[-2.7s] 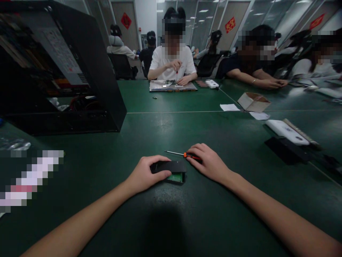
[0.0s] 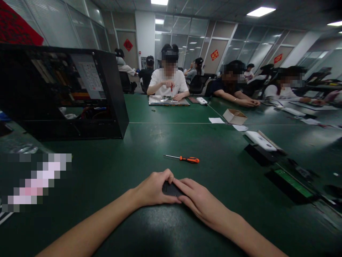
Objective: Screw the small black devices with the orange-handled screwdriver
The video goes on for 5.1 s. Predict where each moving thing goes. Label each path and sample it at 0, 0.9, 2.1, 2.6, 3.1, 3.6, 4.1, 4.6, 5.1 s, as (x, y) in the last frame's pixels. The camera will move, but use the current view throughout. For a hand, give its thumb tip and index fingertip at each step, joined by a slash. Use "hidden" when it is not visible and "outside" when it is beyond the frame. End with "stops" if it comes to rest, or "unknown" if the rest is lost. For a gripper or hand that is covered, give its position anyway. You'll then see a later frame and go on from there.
orange-handled screwdriver: (183, 158) (183, 158) (183, 158) (183, 158) (183, 158) (183, 158) (183, 158) (182, 158) (192, 152)
flat black device cover: (173, 188) (296, 183) hidden hidden (282, 178) (285, 179) (288, 179) stops
black device body with green circuit board: (259, 156) (259, 156) (259, 156) (259, 156) (259, 156) (254, 153) (168, 176) (172, 180) (173, 178)
flat black device cover: (262, 152) (262, 152) (262, 152) (262, 152) (262, 152) (255, 148) (167, 170) (172, 174) (172, 172)
left hand: (179, 203)/(172, 186) (176, 181)/(178, 179) (177, 183)/(178, 184) (178, 184)/(179, 185) (178, 183)/(178, 186) (168, 166)/(169, 174) (172, 177)/(172, 161) (174, 180)/(176, 169) (175, 178)/(176, 168)
right hand: (178, 198)/(169, 183) (288, 184)/(285, 174) unknown

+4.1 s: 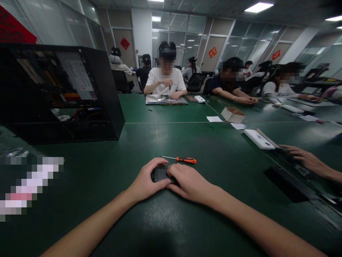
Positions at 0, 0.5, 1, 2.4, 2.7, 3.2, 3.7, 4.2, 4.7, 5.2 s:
orange-handled screwdriver: (180, 159) (179, 160) (188, 155) (185, 155) (180, 156) (185, 151) (190, 144) (189, 155) (184, 157) (188, 157)
left hand: (169, 180)/(169, 164) (171, 183)/(173, 172) stops
right hand: (169, 186)/(171, 180) (184, 162)/(185, 162) (189, 151)/(188, 151) (181, 146)/(183, 144) (179, 153)/(173, 144) (184, 141)/(183, 135) (185, 142)/(187, 143) (189, 144)/(193, 149) (182, 150)/(183, 147) (197, 158)/(191, 155)

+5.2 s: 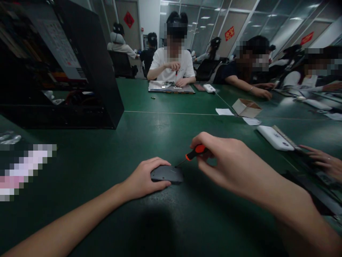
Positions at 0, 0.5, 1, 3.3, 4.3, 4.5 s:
orange-handled screwdriver: (191, 155) (191, 160) (183, 170) (208, 172) (185, 170) (184, 167)
right hand: (203, 158)/(196, 153) (195, 161)/(190, 157) (188, 173)/(180, 165) (214, 172)/(205, 174) (178, 179)/(191, 178) (177, 178)/(183, 172)

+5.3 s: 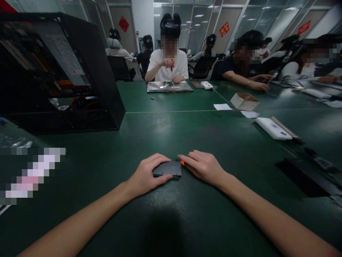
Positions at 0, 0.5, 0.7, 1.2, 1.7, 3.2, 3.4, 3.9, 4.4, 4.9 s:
black device body with green circuit board: (169, 177) (169, 177) (169, 177) (169, 177) (175, 161) (268, 147) stops
flat black device cover: (167, 168) (166, 166) (152, 149) (146, 152) (146, 152) (174, 167) (174, 168) (276, 133) (269, 141) (266, 140)
left hand: (172, 176)/(173, 162) (170, 170)/(170, 158) (150, 144)/(158, 150) (144, 140)/(155, 144) (144, 143)/(155, 143) (169, 170)/(169, 162) (170, 168)/(168, 161) (169, 164)/(171, 162) (170, 164)/(171, 164) (171, 165)/(171, 166)
right hand: (185, 163)/(179, 158) (185, 163)/(179, 157) (186, 161)/(180, 154) (179, 168)/(176, 158) (178, 169)/(179, 156) (185, 176)/(176, 168) (180, 179)/(171, 170) (271, 134)/(274, 131) (269, 140)/(269, 139) (268, 140)/(265, 139)

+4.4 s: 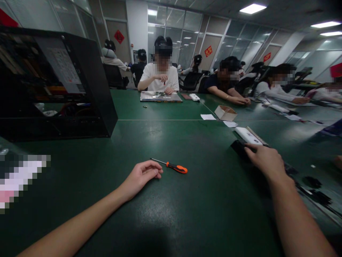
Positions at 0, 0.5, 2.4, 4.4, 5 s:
flat black device cover: (246, 148) (244, 147) hidden (239, 150) (245, 148)
left hand: (161, 170)/(162, 170) (162, 172)/(163, 172) (162, 177)/(164, 177) (163, 181)/(166, 181) (163, 182)/(167, 183)

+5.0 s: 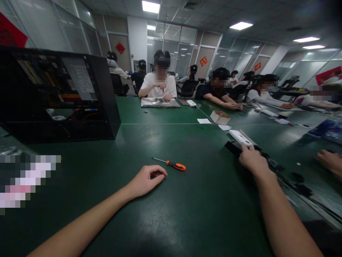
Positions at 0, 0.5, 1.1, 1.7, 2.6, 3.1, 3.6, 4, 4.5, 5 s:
orange-handled screwdriver: (170, 164) (170, 164) (170, 164) (181, 149) (178, 149) (176, 151) (170, 154) (169, 155) (170, 156) (170, 159)
black device body with green circuit board: hidden (229, 167) (166, 173) (164, 170) (164, 168) (163, 165) (162, 163) (160, 163) stops
flat black device cover: hidden (231, 162) (164, 172) (165, 172) (164, 172) (164, 170) (163, 169) (163, 170) (163, 169) (160, 170)
left hand: (164, 177)/(168, 178) (163, 170)/(165, 164) (167, 178)/(170, 168) (167, 177)/(170, 168) (169, 177)/(171, 168) (167, 176)/(169, 165) (168, 175)/(168, 166) stops
right hand: (242, 151)/(243, 144) (232, 170)/(230, 159) (176, 167)/(174, 158) (181, 142)/(185, 143) (177, 143)/(181, 143) (180, 153)/(175, 148) (171, 153)/(170, 153) (171, 154)/(170, 153) (174, 157)/(170, 156) (167, 160)/(166, 162)

